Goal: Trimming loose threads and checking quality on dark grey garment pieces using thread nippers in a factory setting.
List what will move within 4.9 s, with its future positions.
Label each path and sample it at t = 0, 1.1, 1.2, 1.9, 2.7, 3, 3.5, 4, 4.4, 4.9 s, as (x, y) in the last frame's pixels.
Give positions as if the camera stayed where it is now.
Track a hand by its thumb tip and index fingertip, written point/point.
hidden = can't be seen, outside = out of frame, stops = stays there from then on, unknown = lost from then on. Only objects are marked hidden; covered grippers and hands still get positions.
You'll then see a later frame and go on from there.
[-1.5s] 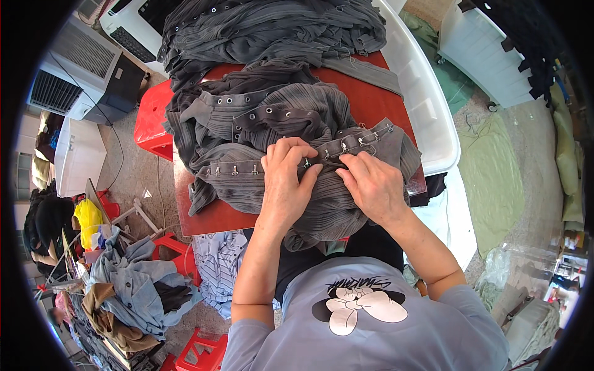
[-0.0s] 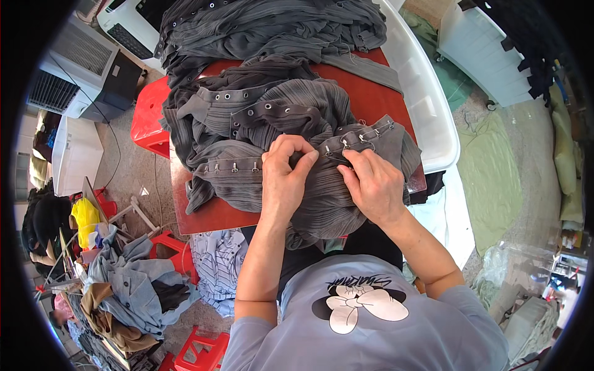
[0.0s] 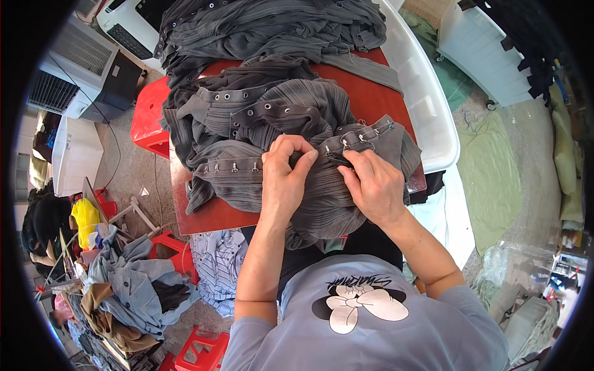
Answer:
dark grey ribbed garment with metal hooks: (317, 184) (321, 189) (321, 189) (311, 188) (309, 187) (307, 187) (309, 187) (306, 185) (339, 179) (325, 175)
black thread nippers: (340, 161) (330, 158) (330, 158) (321, 167) (320, 167) (325, 169) (318, 167) (345, 150) (348, 151) (351, 153)
left hand: (313, 155)/(309, 153) (317, 163)/(314, 155) (318, 164)/(315, 156) (302, 152)/(302, 153) (288, 158)/(285, 157) (291, 169)/(286, 168) (292, 166)/(290, 166) (239, 160)/(237, 158) (327, 155)/(324, 143) (317, 143)/(314, 144)
right hand: (343, 168)/(348, 154) (335, 166)/(340, 152) (335, 166)/(340, 152) (327, 175)/(331, 160) (324, 176)/(328, 163) (323, 176)/(326, 160) (322, 175)/(323, 157) (349, 155)/(354, 142) (405, 134)/(403, 125) (351, 161)/(354, 146)

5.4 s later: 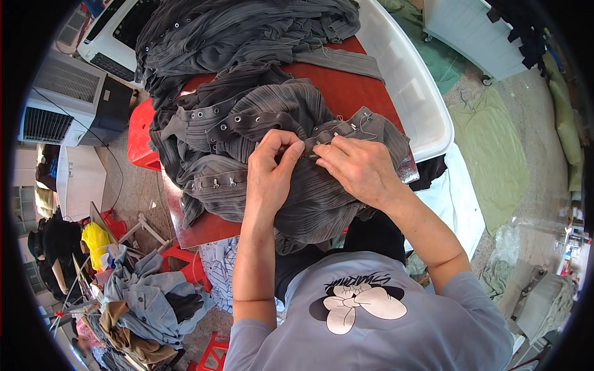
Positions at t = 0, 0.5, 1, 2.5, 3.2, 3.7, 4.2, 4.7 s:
dark grey ribbed garment with metal hooks: (306, 181) (313, 175) (332, 172) (318, 176) (317, 172) (337, 172) (340, 173) (330, 171)
black thread nippers: (316, 156) (376, 128) (362, 140) (329, 151) (349, 133) (390, 125) (371, 143) (361, 147)
left hand: (298, 145)/(297, 146) (277, 138)/(270, 123) (323, 143)/(320, 141) (311, 135)/(314, 139) (296, 133)/(295, 132) (330, 154)/(326, 136) (328, 144)/(326, 140) (319, 130)/(315, 127)
right hand: (322, 164)/(322, 150) (373, 133)/(373, 125) (363, 147)/(364, 134) (335, 160)/(337, 148) (353, 144)/(356, 133) (387, 129)/(392, 122) (373, 147)/(375, 133) (357, 153)/(361, 141)

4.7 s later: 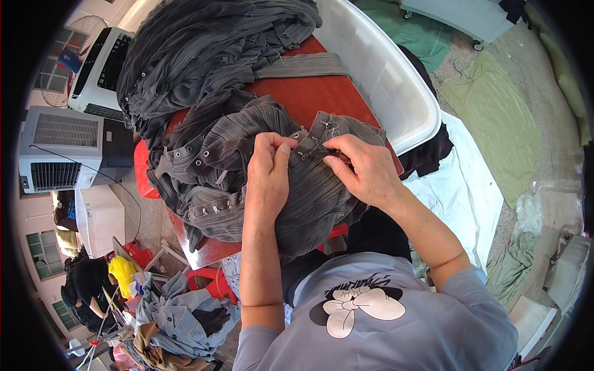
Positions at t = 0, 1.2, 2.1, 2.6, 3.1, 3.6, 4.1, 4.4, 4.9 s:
black thread nippers: (332, 153) (321, 160) (328, 164) (325, 157) (319, 156) (348, 138) (355, 139) (344, 144) (350, 135)
left hand: (287, 145)/(283, 143) (300, 157)/(280, 127) (300, 154)/(283, 126) (302, 154)/(284, 126) (302, 155)/(285, 125) (302, 143)/(298, 128) (319, 137)/(311, 114) (316, 139)/(308, 114) (314, 139)/(306, 115)
right hand: (329, 160)/(331, 146) (327, 168)/(327, 153) (330, 170)/(333, 157) (330, 165)/(332, 152) (326, 165)/(327, 152) (350, 141)/(345, 132) (355, 145)/(355, 132) (345, 151)/(346, 138) (342, 140)/(344, 128)

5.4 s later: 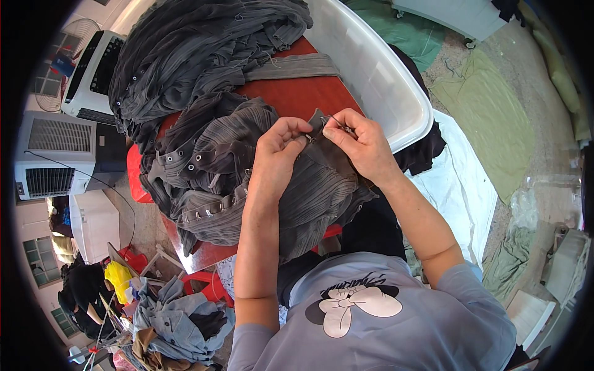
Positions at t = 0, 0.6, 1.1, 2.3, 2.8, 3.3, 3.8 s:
black thread nippers: (344, 128) (362, 120) (333, 149) (353, 137) (351, 129) (369, 121) (342, 141)
left hand: (308, 139)/(307, 123) (305, 132)/(308, 133) (308, 134)/(312, 134) (312, 139)/(309, 117) (311, 140)/(309, 123) stops
right hand: (327, 131)/(330, 131) (357, 121)/(361, 116) (332, 154)/(338, 146) (341, 143)/(339, 131) (334, 130)/(337, 134) (353, 118)/(354, 116) (328, 144)/(329, 141)

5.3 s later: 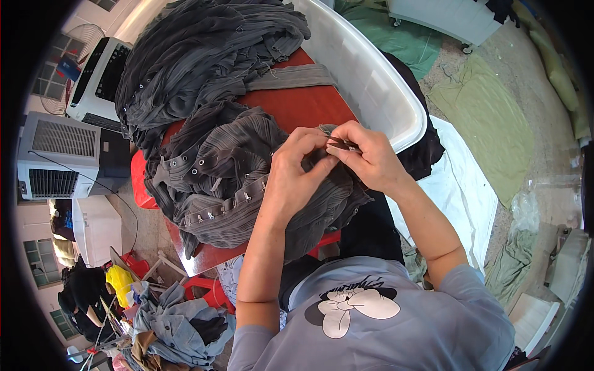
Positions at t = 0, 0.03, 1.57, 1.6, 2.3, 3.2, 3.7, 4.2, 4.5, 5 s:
dark grey ribbed garment with metal hooks: (316, 198) (315, 197) (314, 201) (313, 201) (292, 200) (279, 212) (274, 211) (267, 212) (259, 202) (265, 205)
black thread nippers: (342, 143) (340, 142) (360, 153) (354, 155) (366, 131) (328, 144) (355, 143) (356, 137) (362, 115) (360, 202)
left hand: (327, 156)/(324, 143) (328, 155)/(324, 144) (330, 150)/(333, 149) (329, 149)/(333, 147) (273, 186)/(269, 164) (239, 222)/(230, 200) (234, 227)/(225, 205) (211, 241)/(204, 227) (171, 239)/(163, 239) (314, 208)/(342, 197)
right hand: (333, 149)/(336, 143) (332, 148)/(335, 140) (355, 156)/(347, 150) (348, 163)/(343, 158) (354, 137)/(355, 145) (328, 147)/(323, 140) (351, 157)/(351, 148) (356, 146)/(357, 140) (353, 123)/(350, 116) (358, 185)/(354, 186)

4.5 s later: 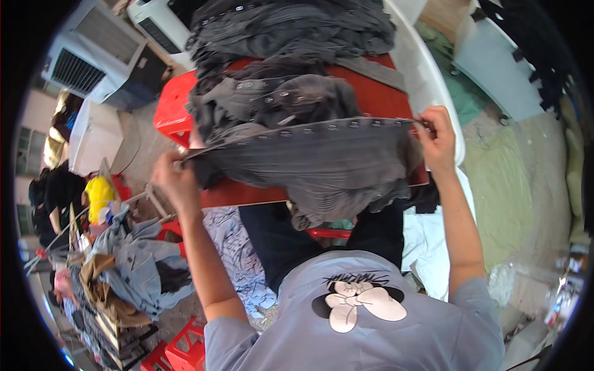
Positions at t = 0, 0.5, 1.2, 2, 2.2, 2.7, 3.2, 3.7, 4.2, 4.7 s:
dark grey ribbed garment with metal hooks: (311, 158) (323, 160) (329, 159) (329, 161) (328, 162) stops
black thread nippers: (425, 124) (404, 191) (388, 199) (411, 189) (407, 182) (407, 181) (405, 181) (404, 181) (415, 181) (398, 180)
left hand: (188, 164)/(181, 160) (371, 177)/(391, 180) (370, 174)/(382, 177) (386, 174)/(388, 167) (387, 179)/(386, 169) (388, 179)/(385, 167) (388, 179)/(386, 168) (390, 179)/(386, 165) (391, 180)/(386, 166) (379, 181)/(383, 169)
right hand: (415, 128)/(416, 121) (403, 178)/(408, 173) (388, 198)/(391, 188) (405, 186)/(407, 174) (401, 184)/(403, 173) (404, 188)/(416, 177) (404, 186)/(415, 180) (403, 187)/(414, 181) (404, 177)/(407, 176) (398, 184)/(409, 171)

